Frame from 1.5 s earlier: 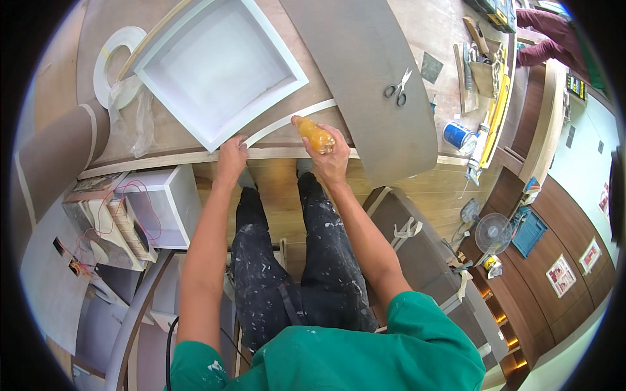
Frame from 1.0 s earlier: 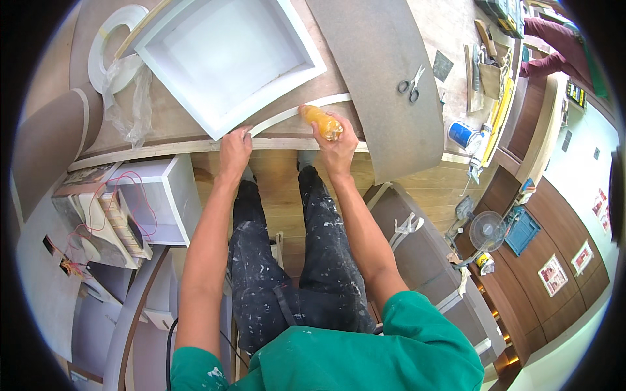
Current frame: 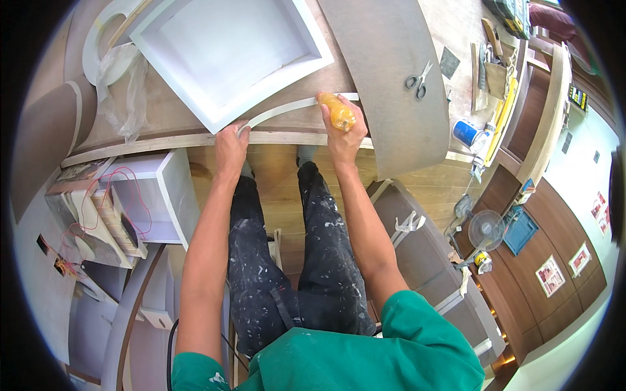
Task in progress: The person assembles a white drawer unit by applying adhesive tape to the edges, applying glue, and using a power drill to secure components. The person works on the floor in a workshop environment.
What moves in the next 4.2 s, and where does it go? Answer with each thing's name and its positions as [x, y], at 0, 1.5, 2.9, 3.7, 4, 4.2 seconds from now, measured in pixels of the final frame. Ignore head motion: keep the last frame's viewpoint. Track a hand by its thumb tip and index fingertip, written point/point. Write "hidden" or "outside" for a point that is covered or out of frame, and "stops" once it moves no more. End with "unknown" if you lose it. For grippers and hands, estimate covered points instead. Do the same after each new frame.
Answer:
yellow glue bottle with red cap: [337, 111] [359, 109] [354, 104] [351, 104] [362, 110] [330, 113]
right hand: [327, 107]/[343, 97] [350, 103]/[365, 97] [347, 99]/[358, 95] [349, 100]/[363, 94] [356, 105]/[370, 100] [323, 110]/[337, 101]

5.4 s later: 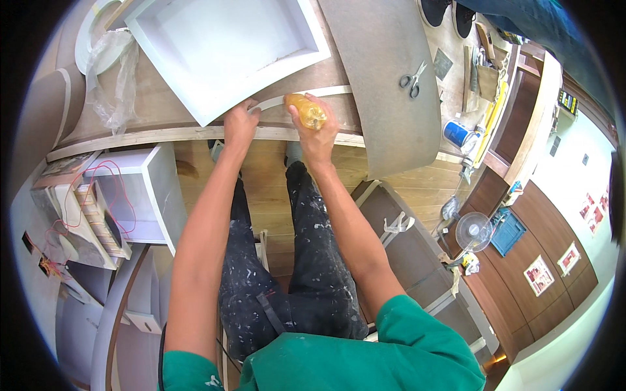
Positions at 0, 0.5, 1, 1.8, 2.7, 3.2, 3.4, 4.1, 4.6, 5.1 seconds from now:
yellow glue bottle with red cap: [306, 110] [326, 106] [316, 110] [307, 115] [329, 108] [331, 107] [316, 118] [453, 168] [405, 48] outside
cut strip of white edge banding: [285, 99] [288, 97] [288, 99] [293, 98] [295, 101] [296, 97] [296, 98] [182, 100] hidden hidden
left hand: [258, 109]/[255, 104] [245, 117]/[239, 116] [260, 105]/[256, 103] [267, 107]/[264, 105] [266, 110]/[260, 109] [265, 107]/[259, 105] [264, 108]/[257, 105] [127, 189]/[127, 185] [85, 59]/[86, 60] [86, 52]/[85, 60]
right hand: [301, 107]/[316, 95] [317, 102]/[332, 94] [302, 107]/[317, 96] [295, 114]/[309, 104] [323, 103]/[337, 96] [320, 103]/[334, 95] [310, 115]/[324, 106] [475, 168]/[462, 146] [463, 47]/[416, 30] outside

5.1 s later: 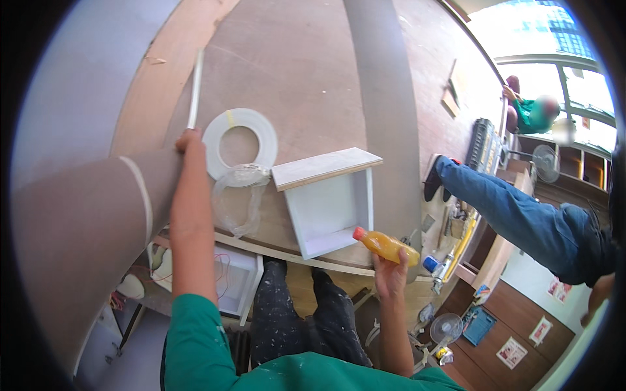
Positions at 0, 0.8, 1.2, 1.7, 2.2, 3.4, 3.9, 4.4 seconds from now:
yellow glue bottle with red cap: [387, 247] [304, 210] [312, 206] [322, 202] [342, 196] [374, 183] [396, 178] [404, 177]
left hand: [193, 131]/[189, 136] [280, 268]/[276, 263] [287, 292]/[283, 286] [285, 292]/[281, 286] [284, 291]/[280, 286] stops
right hand: [404, 249]/[392, 238] [298, 214]/[307, 196] [303, 209]/[312, 193] [311, 204]/[320, 190] [333, 195]/[344, 185] [374, 179]/[381, 175] [401, 172]/[404, 171] [407, 171]/[408, 171]

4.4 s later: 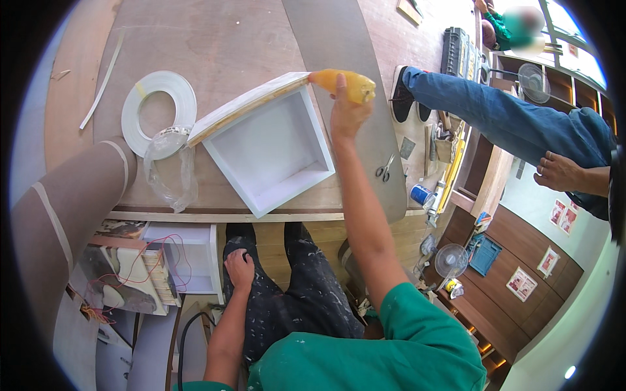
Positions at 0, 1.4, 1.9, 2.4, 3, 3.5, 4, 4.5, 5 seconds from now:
yellow glue bottle with red cap: [343, 85] [277, 111] [245, 132] [212, 152] [192, 162] [198, 166] [195, 155] [206, 148] [220, 143]
right hand: [344, 75]/[348, 77] [266, 110]/[279, 97] [239, 128]/[252, 112] [203, 152]/[213, 133] [186, 163]/[191, 142] [189, 169]/[191, 147] [191, 157]/[193, 135] [199, 147]/[206, 127] [217, 139]/[226, 119]

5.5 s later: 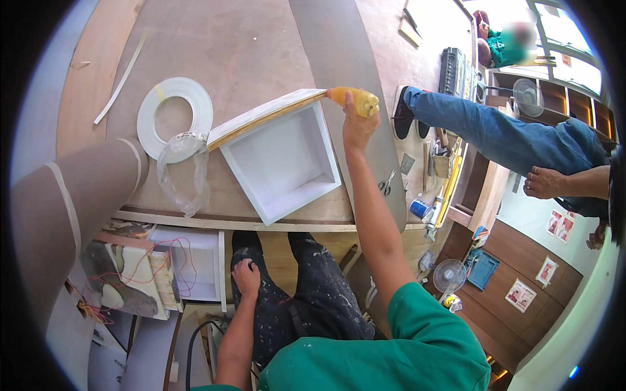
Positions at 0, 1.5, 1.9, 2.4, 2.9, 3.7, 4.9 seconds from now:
yellow glue bottle with red cap: [354, 100] [249, 145] [243, 168] [348, 231] [432, 236] [436, 224] [435, 198]
left hand: [253, 265]/[250, 261] [255, 266]/[252, 262] [250, 259]/[246, 255] [360, 251]/[363, 218] [434, 246]/[440, 231] [368, 295]/[350, 270] [370, 303]/[349, 276]
right hand: [349, 95]/[359, 92] [236, 149]/[247, 130] [250, 159]/[247, 155] [357, 211]/[344, 215] [418, 243]/[429, 236] [436, 221]/[435, 220] [431, 176]/[435, 178]

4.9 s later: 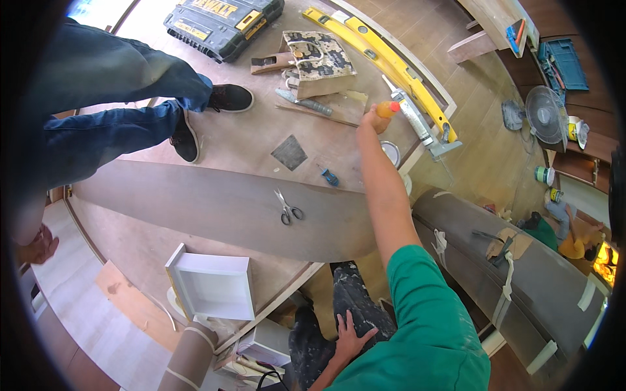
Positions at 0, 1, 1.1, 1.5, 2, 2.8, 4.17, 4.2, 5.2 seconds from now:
yellow glue bottle with red cap: [385, 110] [356, 95] [357, 95] [372, 107] stops
small blue-handled tool: [330, 177] [330, 177] [330, 177] [330, 177] [330, 177] [330, 177] [330, 177] [330, 177] [356, 210]
left hand: [377, 332]/[345, 312] [376, 333]/[344, 312] [376, 333]/[345, 312] [366, 321]/[350, 308] [296, 349]/[300, 340] [248, 300]/[247, 303] [346, 331]/[344, 332] [353, 330]/[346, 331] [342, 326]/[333, 325]
right hand: [340, 105]/[351, 94] [354, 100]/[364, 86] [355, 102]/[364, 87] [356, 210]/[363, 189] [331, 306]/[334, 293] [235, 249]/[237, 233] [352, 191]/[360, 184] [349, 187]/[357, 180] [357, 213]/[363, 205]

